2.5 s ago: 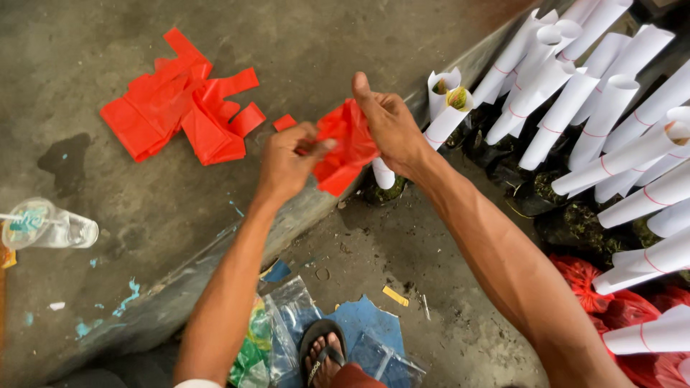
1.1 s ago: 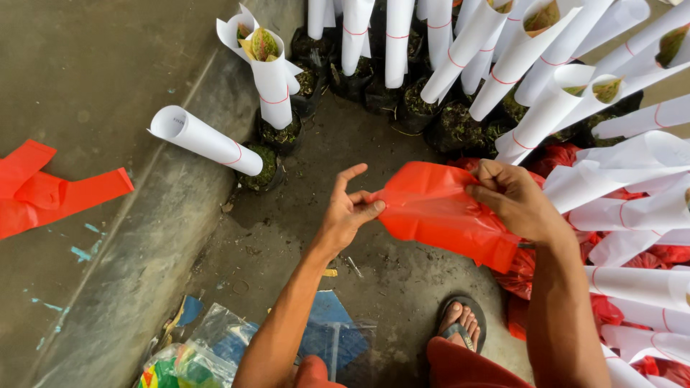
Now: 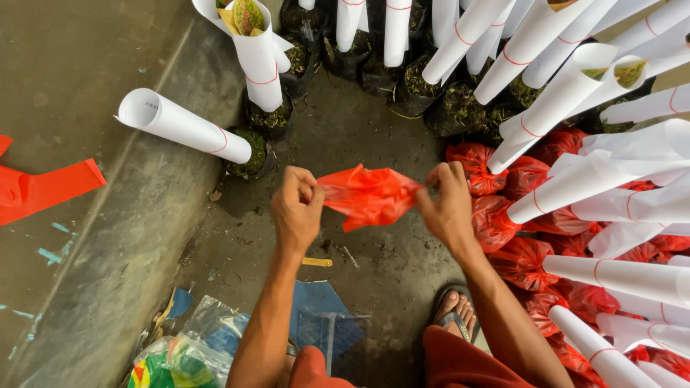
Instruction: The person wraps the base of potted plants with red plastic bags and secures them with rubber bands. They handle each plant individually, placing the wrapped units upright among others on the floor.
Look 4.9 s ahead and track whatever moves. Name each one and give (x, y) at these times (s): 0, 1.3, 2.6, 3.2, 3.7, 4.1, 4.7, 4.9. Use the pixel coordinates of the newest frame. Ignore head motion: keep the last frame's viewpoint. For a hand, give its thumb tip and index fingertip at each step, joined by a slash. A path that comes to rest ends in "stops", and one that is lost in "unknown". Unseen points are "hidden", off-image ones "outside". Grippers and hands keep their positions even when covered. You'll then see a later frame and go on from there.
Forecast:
red plastic bag: (369, 196) (349, 228) (322, 223) (313, 230) (311, 189) (313, 199) (340, 221) (338, 197)
potted plant in white paper sleeve: (199, 134) (199, 134) (336, 163) (280, 213) (364, 142) (336, 153) (309, 172) (308, 172)
left hand: (332, 188)/(321, 186) (319, 230)/(316, 221) (325, 237)/(318, 192) (288, 218)/(292, 189) (329, 214)/(319, 215) (314, 213)/(318, 212) (317, 197)/(305, 195) (292, 186)/(297, 187)
right hand: (414, 187)/(424, 184) (359, 213)/(363, 180) (388, 197)/(378, 206) (349, 208)/(340, 216) (361, 202)/(359, 213) (364, 198)/(362, 209) (365, 199)/(366, 200) (382, 183)/(380, 182)

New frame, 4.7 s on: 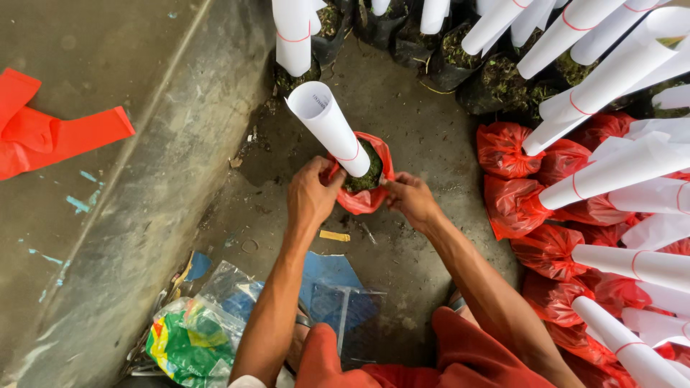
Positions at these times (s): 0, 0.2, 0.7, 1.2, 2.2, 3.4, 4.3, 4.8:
red plastic bag: (362, 196) (363, 171) (364, 166) (370, 171) (356, 178) (362, 173) (372, 181) (373, 173)
potted plant in white paper sleeve: (339, 140) (339, 139) (346, 117) (361, 205) (369, 249) (353, 238) (356, 244) (353, 231)
left hand: (342, 170)/(329, 166) (317, 156)/(322, 157) (320, 131)/(329, 123) (357, 167)/(360, 149) (364, 200)/(359, 162) (365, 182)/(367, 178) (379, 169)/(367, 161) (369, 170)/(370, 162)
right hand: (389, 176)/(391, 177) (410, 160)/(408, 158) (408, 134)/(407, 131) (386, 168)/(385, 159) (371, 186)/(375, 185) (380, 173)/(372, 180) (376, 180)/(377, 178) (386, 180)/(383, 173)

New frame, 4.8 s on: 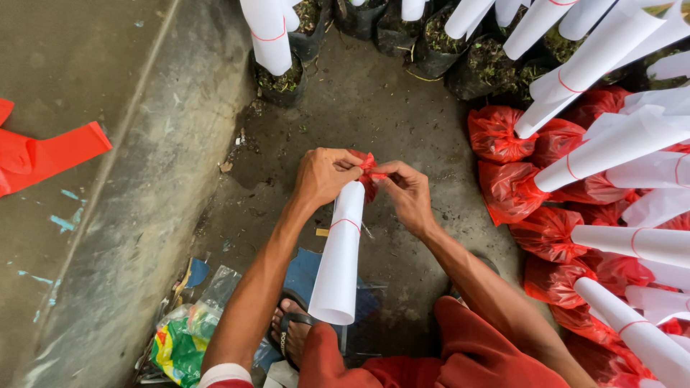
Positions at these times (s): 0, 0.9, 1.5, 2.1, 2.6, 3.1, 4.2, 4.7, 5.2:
red plastic bag: (364, 172) (366, 170) (364, 173) (365, 177) (357, 171) (275, 172) (244, 157) stops
potted plant in white paper sleeve: (343, 235) (350, 240) (352, 244) (332, 226) (326, 178) (245, 121) (165, 147) stops
red plastic bag: (22, 157) (22, 157) (22, 157) (22, 157) (22, 157) (22, 157) (369, 239) (410, 182) (391, 202)
left hand: (359, 169)/(361, 161) (364, 172)/(349, 156) (365, 184)/(366, 171) (354, 170)/(352, 165) (335, 172)/(332, 156) (267, 227)/(254, 212) (363, 209)/(344, 168) (394, 162)/(387, 158) (388, 165)/(379, 166)
right hand: (378, 178)/(374, 172) (375, 177)/(370, 172) (380, 169)/(372, 174) (379, 173)/(376, 166) (348, 194)/(363, 146) (287, 188)/(295, 137) (386, 199)/(379, 202) (433, 184)/(425, 159) (410, 194)/(399, 185)

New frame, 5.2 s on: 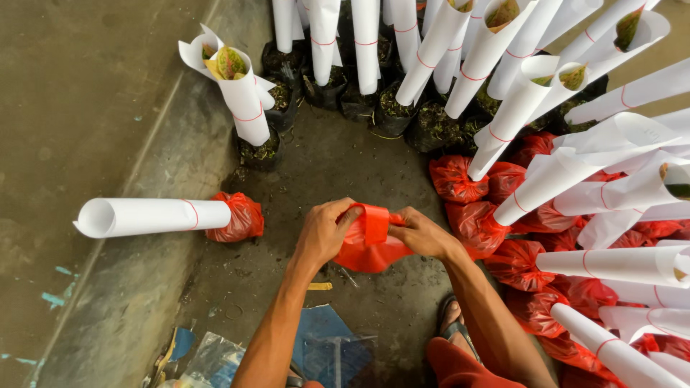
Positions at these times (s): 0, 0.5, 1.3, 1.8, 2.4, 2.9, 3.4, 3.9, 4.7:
red plastic bag: (370, 240) (370, 228) (369, 229) (366, 230) (356, 226) (348, 219) (348, 233) (334, 217) (330, 225)
left hand: (362, 209)/(355, 211) (346, 201)/(338, 200) (364, 226)/(361, 222) (372, 229)/(370, 228) (356, 222)/(358, 223) (317, 218)/(319, 218) (357, 231)/(336, 234) (298, 220)/(281, 207) (306, 225)/(295, 219)
right hand: (387, 232)/(376, 226) (382, 213)/(378, 219) (379, 214)/(393, 227) (376, 231)/(395, 237) (367, 221)/(371, 227) (394, 206)/(390, 204) (363, 236)/(366, 231) (376, 219)/(376, 222) (361, 226)/(378, 220)

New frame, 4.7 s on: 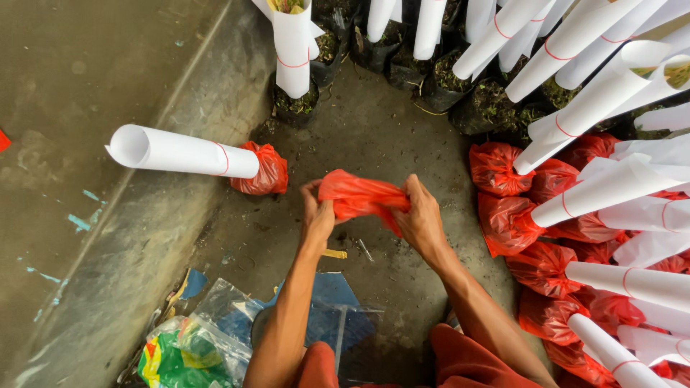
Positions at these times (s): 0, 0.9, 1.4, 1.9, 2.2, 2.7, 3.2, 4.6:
red plastic bag: (362, 197) (358, 203) (345, 192) (313, 203) (311, 211) (327, 219) (353, 196) (354, 191)
leafy potted plant in white paper sleeve: (293, 58) (293, 58) (306, 58) (369, 140) (353, 143) (337, 178) (377, 169) (360, 159)
left hand: (334, 193)/(323, 184) (332, 203)/(323, 185) (316, 216)/(316, 195) (325, 219)/(306, 183) (304, 222)/(289, 185) (295, 209)/(305, 177) (332, 199)/(318, 184) (325, 164)/(330, 152)
right hand: (391, 204)/(410, 201) (384, 198)/(381, 170) (329, 106)/(325, 115) (380, 184)/(368, 185) (357, 190)/(347, 197) (376, 202)/(368, 205) (393, 193)/(393, 195) (370, 156)/(368, 134)

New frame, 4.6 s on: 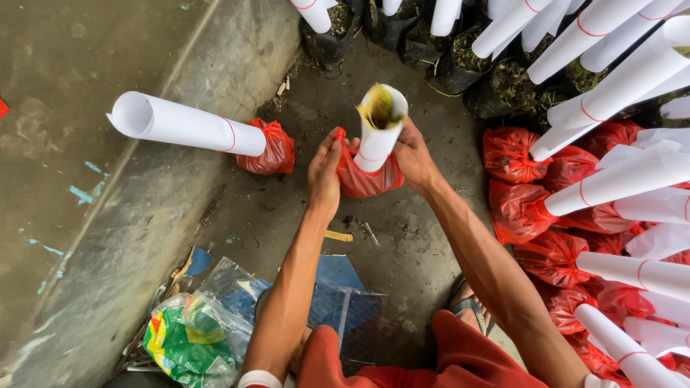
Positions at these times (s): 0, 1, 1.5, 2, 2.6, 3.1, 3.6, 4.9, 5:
red plastic bag: (367, 176) (379, 200) (369, 184) (381, 176) (387, 208) (391, 203) (389, 200) (384, 183) (384, 180)
leafy potted plant in white paper sleeve: (375, 140) (391, 274) (392, 218) (400, 145) (393, 280) (420, 266) (422, 274) (422, 184) (414, 203)
left hand: (338, 145)/(344, 135) (384, 220)/(382, 180) (367, 187)/(340, 161) (347, 136)/(367, 130) (386, 214)/(382, 163) (385, 209)/(389, 184) (396, 215)/(385, 192) (379, 147)/(377, 151) (386, 153)/(380, 153)
right hand: (385, 140)/(384, 117) (391, 220)/(386, 216) (403, 187)/(404, 184) (421, 147)/(415, 145) (397, 230)/(384, 225) (409, 210)/(407, 208) (399, 207)/(402, 210) (406, 151)/(406, 156) (407, 164)/(404, 162)

